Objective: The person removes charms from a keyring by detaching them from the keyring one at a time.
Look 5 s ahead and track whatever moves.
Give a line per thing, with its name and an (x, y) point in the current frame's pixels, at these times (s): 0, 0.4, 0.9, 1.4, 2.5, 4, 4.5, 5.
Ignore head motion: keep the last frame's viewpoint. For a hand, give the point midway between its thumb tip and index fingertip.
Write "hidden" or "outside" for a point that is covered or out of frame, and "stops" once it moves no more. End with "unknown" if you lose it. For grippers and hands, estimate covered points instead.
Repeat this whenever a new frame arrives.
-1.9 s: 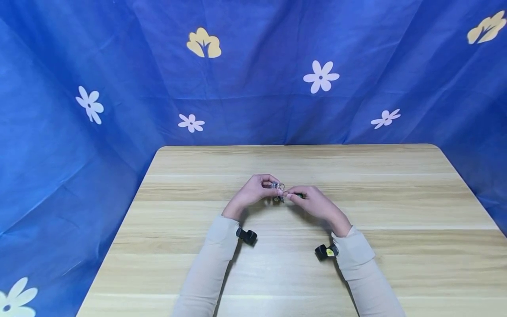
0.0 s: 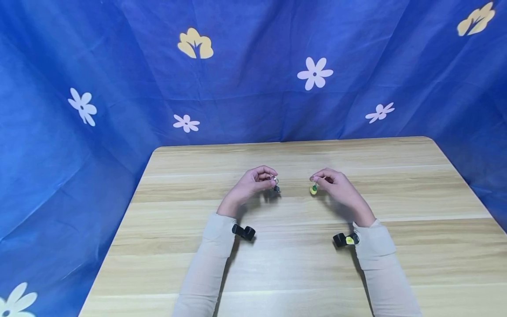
yellow and green charm: (314, 188) (312, 187) (312, 181) stops
right hand: (299, 179) (298, 178) (296, 171) (299, 168) (299, 164) (269, 188) stops

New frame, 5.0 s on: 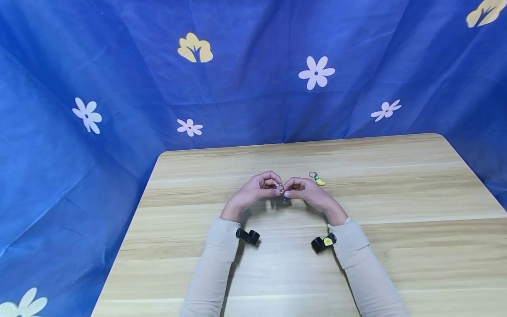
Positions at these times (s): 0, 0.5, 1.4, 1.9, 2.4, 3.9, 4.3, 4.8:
bright blue charm: (287, 198) (288, 198) (299, 197) (301, 197) hidden hidden hidden hidden
right hand: (271, 193) (273, 190) (277, 185) stops

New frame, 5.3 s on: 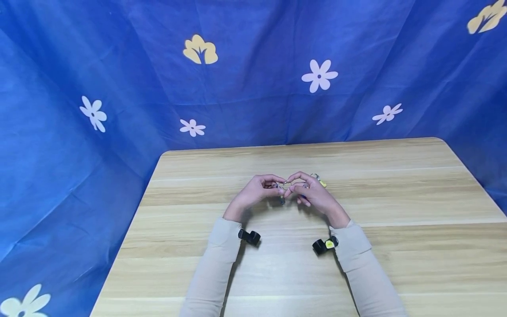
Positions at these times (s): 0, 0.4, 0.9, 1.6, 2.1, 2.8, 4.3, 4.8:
bright blue charm: hidden (304, 196) (301, 194) (299, 192) (298, 191) (310, 184) (333, 187) (333, 185)
right hand: (276, 185) (278, 185) (277, 185) (277, 182) (286, 178) (303, 173) (324, 174) (322, 169)

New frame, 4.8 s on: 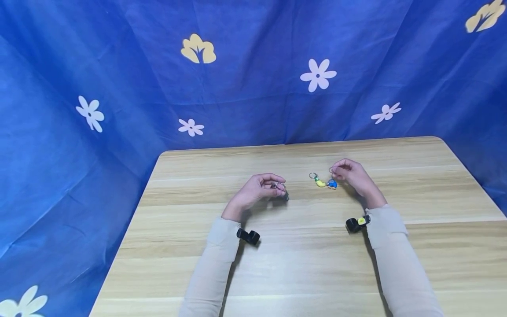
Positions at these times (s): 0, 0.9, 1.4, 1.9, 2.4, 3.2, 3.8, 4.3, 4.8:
gray-blue figurine charm: (286, 195) (284, 196) (284, 194) (284, 194) (286, 194) (291, 198) (299, 199) hidden hidden
right hand: (321, 169) (325, 164) (321, 162) (306, 166) (290, 174) (275, 188) (277, 187) stops

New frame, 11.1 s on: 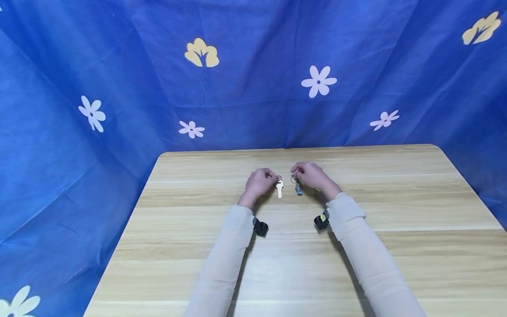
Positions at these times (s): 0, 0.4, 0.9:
right hand: (280, 173) (285, 172) (292, 174)

